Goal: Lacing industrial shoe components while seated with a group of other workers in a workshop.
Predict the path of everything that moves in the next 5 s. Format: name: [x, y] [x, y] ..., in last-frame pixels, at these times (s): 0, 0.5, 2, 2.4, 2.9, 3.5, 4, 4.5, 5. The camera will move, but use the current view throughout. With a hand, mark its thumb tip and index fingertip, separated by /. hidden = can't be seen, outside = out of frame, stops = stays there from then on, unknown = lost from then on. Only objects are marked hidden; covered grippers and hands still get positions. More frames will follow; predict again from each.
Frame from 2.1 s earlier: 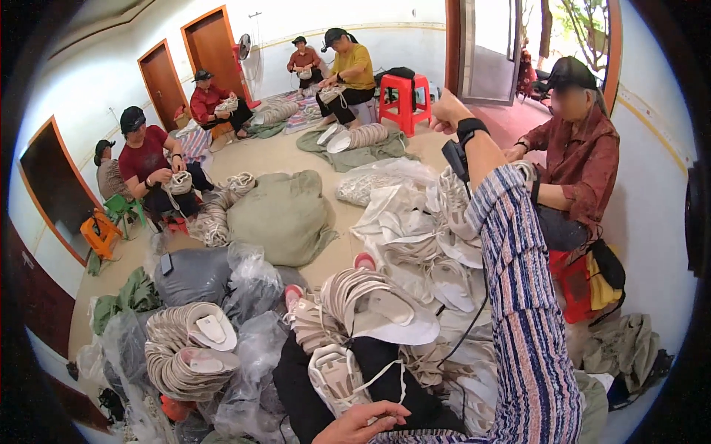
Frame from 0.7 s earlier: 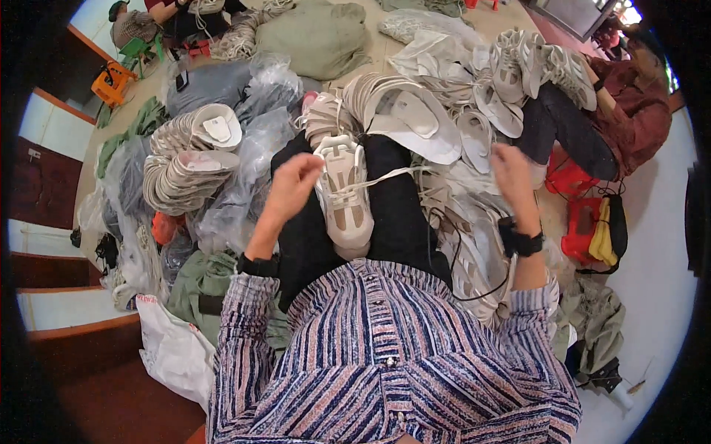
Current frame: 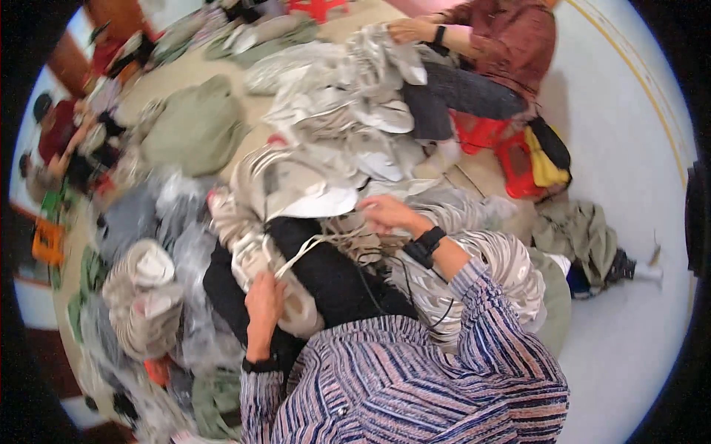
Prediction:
beige and white shoe upper: [278, 286] [271, 280] [251, 290] [260, 294] [264, 288] [264, 302] [227, 297] [227, 297] [244, 298]
white flat shoelace: [300, 253] [303, 256] [296, 263] [286, 271] [289, 271] [275, 298] [260, 308] [263, 300] [223, 329]
left hand: [282, 285]/[273, 283] [289, 287]/[279, 289] [294, 286]/[288, 285] [288, 296]/[284, 296] [295, 284]/[283, 288] [279, 358]/[284, 355] [294, 335]/[299, 336] [216, 338]/[224, 339] [108, 380]/[110, 373]
right hand: [370, 215]/[365, 218] [277, 144]/[283, 119] [286, 113]/[286, 110] [295, 295]/[287, 292] [288, 319]/[289, 314] [299, 300]/[299, 298] [293, 328]/[281, 325] [363, 264]/[363, 269] [275, 298]/[277, 291]

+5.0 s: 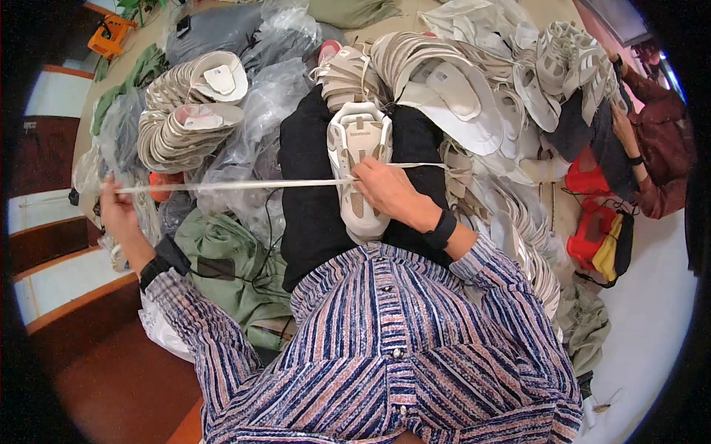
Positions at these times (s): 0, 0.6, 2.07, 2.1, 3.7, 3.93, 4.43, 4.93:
white flat shoelace: [289, 183] [362, 175] [394, 198] [398, 200] [412, 220] [405, 157] [365, 182] [362, 200]
left hand: [103, 184]/[110, 177] [366, 177]/[352, 191] [356, 205]/[351, 197] [347, 191]/[342, 182] [344, 179]/[344, 168] [350, 183]/[352, 171] [345, 190]/[350, 177] [339, 204]/[347, 192]
right hand: [358, 181]/[362, 175] [375, 201]/[380, 198] [487, 255]/[489, 264] [488, 258]/[489, 267] [562, 108]/[554, 110] [545, 133]/[546, 115] [386, 185]/[381, 173] [388, 199]/[382, 191]

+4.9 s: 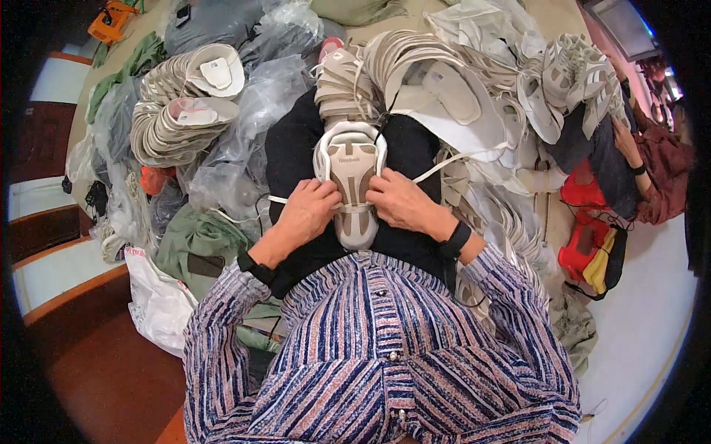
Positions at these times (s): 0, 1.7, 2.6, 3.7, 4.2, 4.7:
beige and white shoe upper: [352, 183] [351, 173] [346, 289] [346, 289] [367, 177] [357, 169]
white flat shoelace: [353, 206] [424, 101] hidden hidden outside [384, 183]
left hand: [330, 209]/[339, 198] [363, 156]/[379, 143] unknown

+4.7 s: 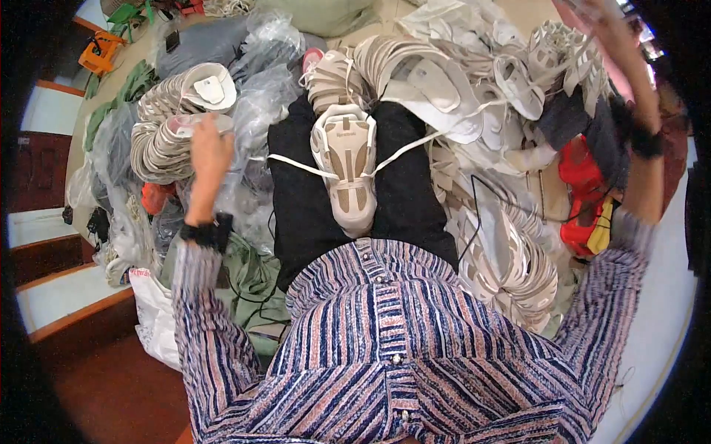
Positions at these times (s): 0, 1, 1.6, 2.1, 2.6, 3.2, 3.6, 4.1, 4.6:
white flat shoelace: [372, 173] [354, 163] [357, 165] [350, 188] [352, 190] [346, 194] [339, 180] [355, 165] [355, 156]
left hand: [224, 129]/[217, 121] [346, 196]/[338, 191] [350, 199]/[342, 195] [326, 201]/[325, 193] [333, 197]/[328, 193] [326, 186]/[316, 193] [333, 186]/[326, 179] [343, 211]/[325, 188] [346, 176]/[340, 171]
right hand: [577, 2]/outside [372, 150]/[367, 141] [375, 154]/[369, 144] [378, 166]/[369, 153] [375, 169]/[370, 161] [363, 182]/[360, 175] [339, 187]/[339, 182] [379, 127]/[381, 145] [380, 169]/[376, 176]

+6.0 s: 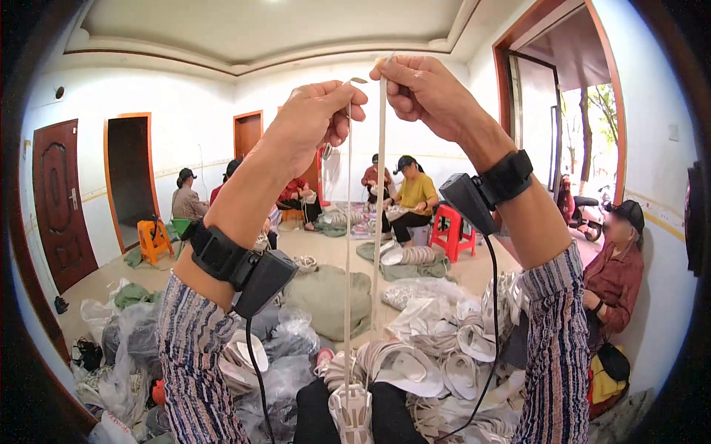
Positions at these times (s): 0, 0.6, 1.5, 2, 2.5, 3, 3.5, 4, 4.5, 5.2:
beige and white shoe upper: [351, 415] [351, 415] [351, 415] [351, 414] [358, 397] hidden hidden hidden hidden hidden
white flat shoelace: [364, 222] [361, 209] [382, 380] [385, 413] [385, 413] hidden hidden hidden hidden hidden
nested stack of shoe uppers: [400, 366] [400, 366] [400, 366] [400, 366] [387, 360] [395, 372] [396, 370] [396, 370] [384, 364] [392, 360]
laced beige and white shoe upper: hidden hidden hidden hidden hidden [348, 407] [348, 407] [349, 423] [343, 419] [346, 410]
left hand: [353, 84]/[364, 101] [361, 57]/[367, 79] [317, 390]/[313, 392] [352, 397]/[356, 397] [341, 392]/[347, 394] [399, 363]/[394, 355] [401, 356]/[393, 351] [343, 400]/[341, 396] [335, 392]/[338, 392] [333, 417]/[329, 415]
right hand: [381, 61]/[374, 81] [368, 47]/[364, 60] unknown

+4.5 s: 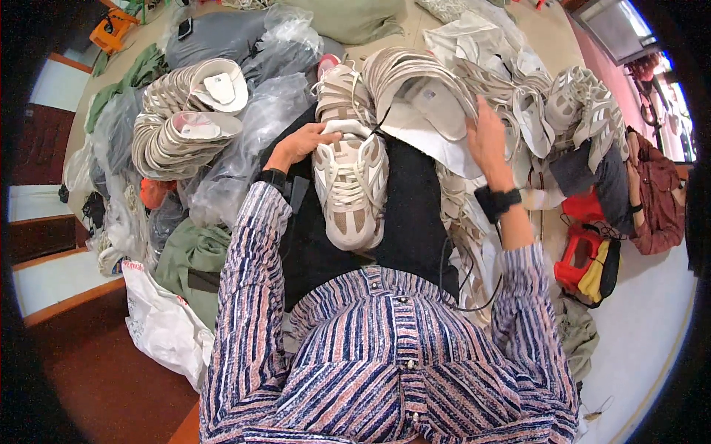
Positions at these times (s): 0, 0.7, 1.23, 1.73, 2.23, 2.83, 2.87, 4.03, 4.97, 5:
laced beige and white shoe upper: [350, 185] [356, 188] [360, 189] [357, 187] [354, 187] [396, 181] [395, 181] [354, 188] [360, 198] [359, 199]
white flat shoelace: [348, 183] [358, 191] [360, 182] [344, 152] [362, 180] [398, 153] [399, 152] [359, 172] stops
left hand: [340, 134]/[344, 132] [336, 184]/[330, 180] [336, 167]/[337, 178] [236, 49]/[267, 43] [322, 181]/[324, 166] [337, 187]/[333, 175] [338, 187]/[333, 175] [341, 146]/[333, 137] [304, 113]/[312, 115] [299, 109]/[308, 112]
right hand: [470, 121]/[477, 98] [384, 192]/[380, 200] [377, 141]/[374, 123] [376, 152]/[371, 131] [361, 125]/[353, 111] [411, 129]/[391, 120] [414, 128]/[395, 119] [394, 134]/[396, 146] [399, 113]/[393, 129] [408, 108]/[400, 123]

